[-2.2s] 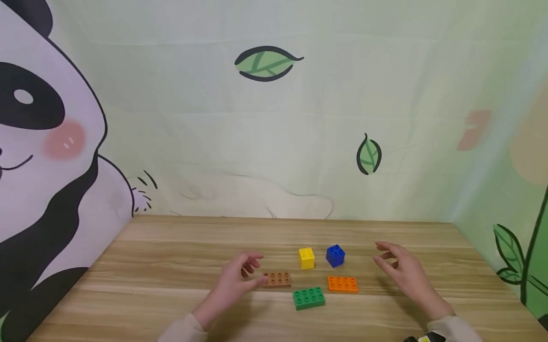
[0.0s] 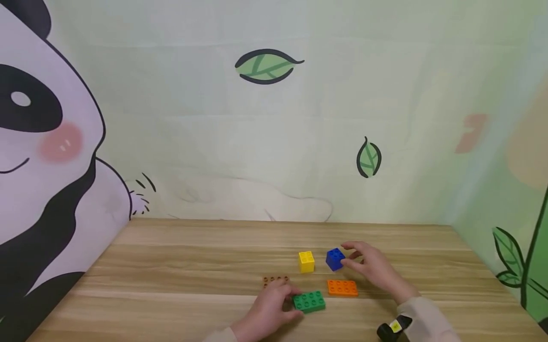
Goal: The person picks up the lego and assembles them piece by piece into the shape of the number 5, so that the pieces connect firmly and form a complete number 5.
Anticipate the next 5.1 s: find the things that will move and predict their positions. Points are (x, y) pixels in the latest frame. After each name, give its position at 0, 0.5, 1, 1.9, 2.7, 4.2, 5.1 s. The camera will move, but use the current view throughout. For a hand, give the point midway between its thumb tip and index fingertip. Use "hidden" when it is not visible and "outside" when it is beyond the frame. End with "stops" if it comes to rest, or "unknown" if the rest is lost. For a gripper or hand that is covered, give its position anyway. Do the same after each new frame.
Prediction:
blue square lego brick: (335, 259) (335, 260) (335, 260) (337, 257) (341, 259) (324, 287) (319, 294)
right hand: (333, 246) (328, 248) (327, 248) (328, 246) (331, 249) (315, 275) (309, 283)

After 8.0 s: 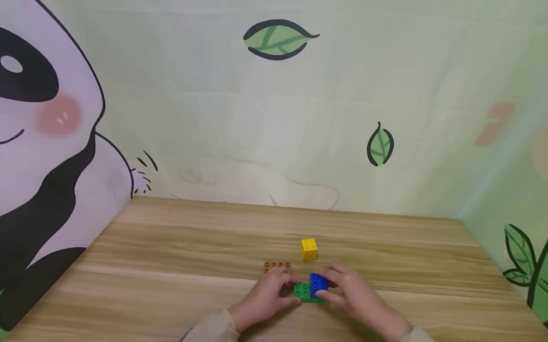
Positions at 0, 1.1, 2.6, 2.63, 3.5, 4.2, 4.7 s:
left hand: (297, 283) (297, 284) (276, 259) stops

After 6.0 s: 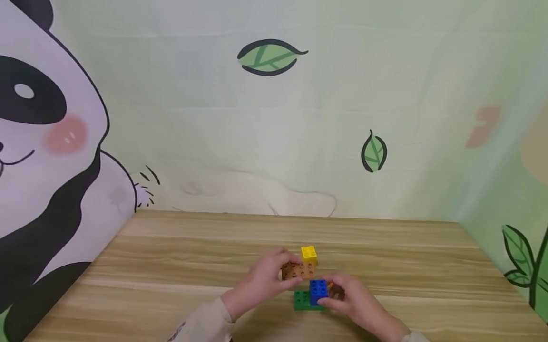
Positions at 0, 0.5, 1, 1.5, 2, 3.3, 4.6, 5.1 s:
brown flat lego plate: (299, 272) (306, 279) (309, 281) (310, 282) (310, 284) (312, 285) stops
left hand: (297, 264) (304, 271) (307, 275) (308, 275) (308, 276) (310, 277) stops

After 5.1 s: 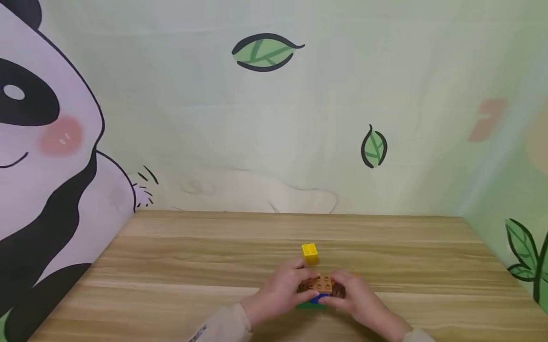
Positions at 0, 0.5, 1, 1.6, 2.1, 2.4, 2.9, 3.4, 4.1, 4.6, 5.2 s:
left hand: (312, 277) (310, 274) (308, 274) (309, 275) (309, 276) (310, 276) (309, 277) (310, 277) (307, 272) (298, 272) (296, 276)

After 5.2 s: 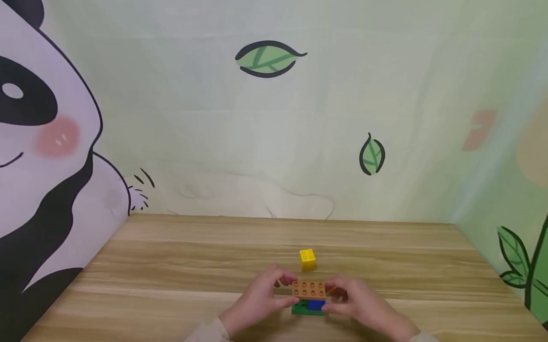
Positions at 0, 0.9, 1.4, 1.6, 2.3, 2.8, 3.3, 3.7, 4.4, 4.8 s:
yellow square lego brick: (307, 259) (307, 259) (307, 259) (308, 260) (309, 256) (312, 249) (314, 263) (312, 273) (303, 284) (303, 283)
right hand: (314, 289) (315, 252) (305, 249) (303, 250) (303, 248) (306, 241) (308, 254) (306, 262) (297, 273) (297, 274)

